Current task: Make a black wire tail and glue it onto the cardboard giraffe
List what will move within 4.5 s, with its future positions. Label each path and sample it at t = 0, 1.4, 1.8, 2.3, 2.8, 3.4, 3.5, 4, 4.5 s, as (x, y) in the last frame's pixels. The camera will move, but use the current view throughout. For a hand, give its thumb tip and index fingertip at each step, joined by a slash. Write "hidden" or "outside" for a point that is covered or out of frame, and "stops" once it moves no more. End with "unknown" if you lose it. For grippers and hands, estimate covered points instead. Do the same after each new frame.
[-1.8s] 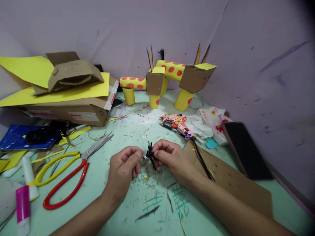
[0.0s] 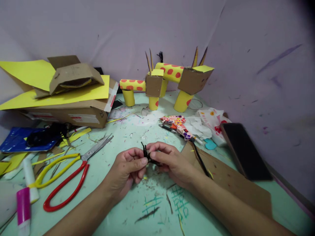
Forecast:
black wire bundle: (147, 157) (145, 157) (144, 155) (146, 160) (146, 159) (146, 159) (146, 159) (145, 158) (146, 164)
left hand: (151, 159)/(144, 158) (146, 154)/(144, 157) (145, 153)/(143, 158) (149, 157)/(146, 160) (149, 156)/(143, 162) (150, 155)/(143, 162) (150, 156)/(144, 162) (148, 153)/(141, 160) (150, 156)/(143, 162)
right hand: (149, 155)/(151, 155) (148, 152)/(151, 159) (160, 138)/(160, 146) (152, 160)/(150, 159) (148, 158)/(148, 151) (147, 158)/(150, 149) (144, 160)/(150, 157) (147, 157)/(149, 153) (150, 150)/(152, 151)

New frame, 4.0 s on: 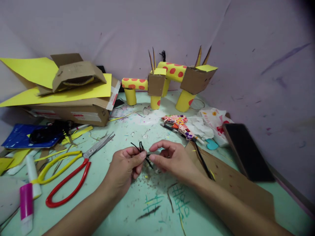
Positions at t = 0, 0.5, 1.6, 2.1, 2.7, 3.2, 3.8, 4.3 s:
black wire bundle: (146, 157) (147, 162) (150, 165) (150, 164) (151, 172) (148, 164) (145, 158) (148, 163)
left hand: (150, 151)/(143, 159) (151, 154)/(145, 160) (152, 166)/(144, 169) (153, 161)/(145, 164) (158, 166)/(148, 166) (155, 159)/(145, 161) (148, 148)/(141, 158) (153, 153)/(147, 161)
right hand: (148, 156)/(151, 152) (152, 148)/(154, 150) (158, 168)/(156, 172) (156, 163)/(156, 166) (162, 148)/(165, 153) (152, 150)/(153, 156) (151, 150)/(155, 156) (153, 149)/(153, 152)

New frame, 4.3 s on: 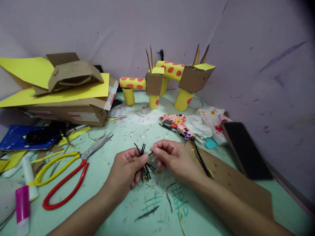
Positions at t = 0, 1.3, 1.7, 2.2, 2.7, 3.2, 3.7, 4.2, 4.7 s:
left hand: (152, 153)/(145, 161) (151, 158)/(147, 163) (151, 159)/(145, 164) (149, 156)/(146, 159) (152, 159)/(147, 161) (148, 151)/(144, 155) (149, 154)/(146, 157) (149, 159)/(146, 162) (149, 158)/(145, 160)
right hand: (151, 149)/(151, 152) (149, 158)/(153, 146) (152, 160)/(156, 152) (150, 162)/(155, 147) (150, 162)/(157, 148) (152, 161)/(149, 150) (150, 160)/(151, 161) (152, 161)/(152, 162) (152, 159)/(147, 160)

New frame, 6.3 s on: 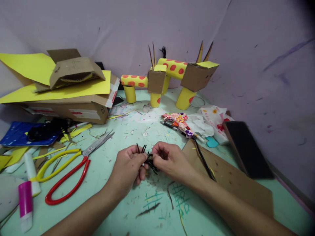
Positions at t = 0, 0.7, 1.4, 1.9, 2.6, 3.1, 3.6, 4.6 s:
right hand: (154, 158)/(153, 159) (154, 160)/(153, 160) (148, 157)/(148, 157) (157, 156)/(156, 155) (150, 156)/(150, 157) (161, 160)/(159, 164) (165, 149)/(157, 148) (154, 157)/(153, 156)

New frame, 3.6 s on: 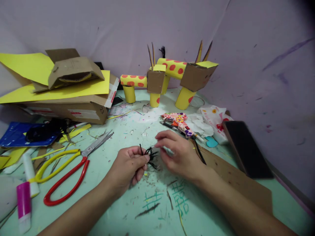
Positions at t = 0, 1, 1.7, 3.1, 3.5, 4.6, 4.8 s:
right hand: (164, 149)/(156, 149) (153, 157)/(152, 156) (153, 158)/(152, 158) (155, 161)/(153, 148) (155, 161)/(149, 141) (158, 150)/(158, 136) (147, 157)/(150, 147)

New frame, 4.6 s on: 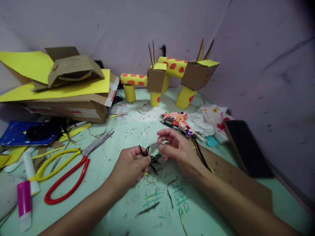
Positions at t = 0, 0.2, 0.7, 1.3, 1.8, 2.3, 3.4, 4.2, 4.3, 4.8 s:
left hand: (154, 157)/(151, 158) (155, 157)/(151, 160) (157, 158)/(151, 162) (152, 151)/(149, 156) (155, 153)/(149, 155) (153, 152)/(148, 157) (152, 156)/(148, 156) (150, 154)/(145, 153) (150, 154)/(145, 153) (151, 155)/(147, 156)
right hand: (159, 149)/(158, 135) (148, 156)/(151, 146) (150, 154)/(150, 147) (155, 151)/(156, 151) (153, 152)/(155, 151) (153, 155)/(152, 156) (152, 156)/(152, 157) (156, 161)/(154, 160) (156, 160)/(154, 159) (150, 156)/(150, 158)

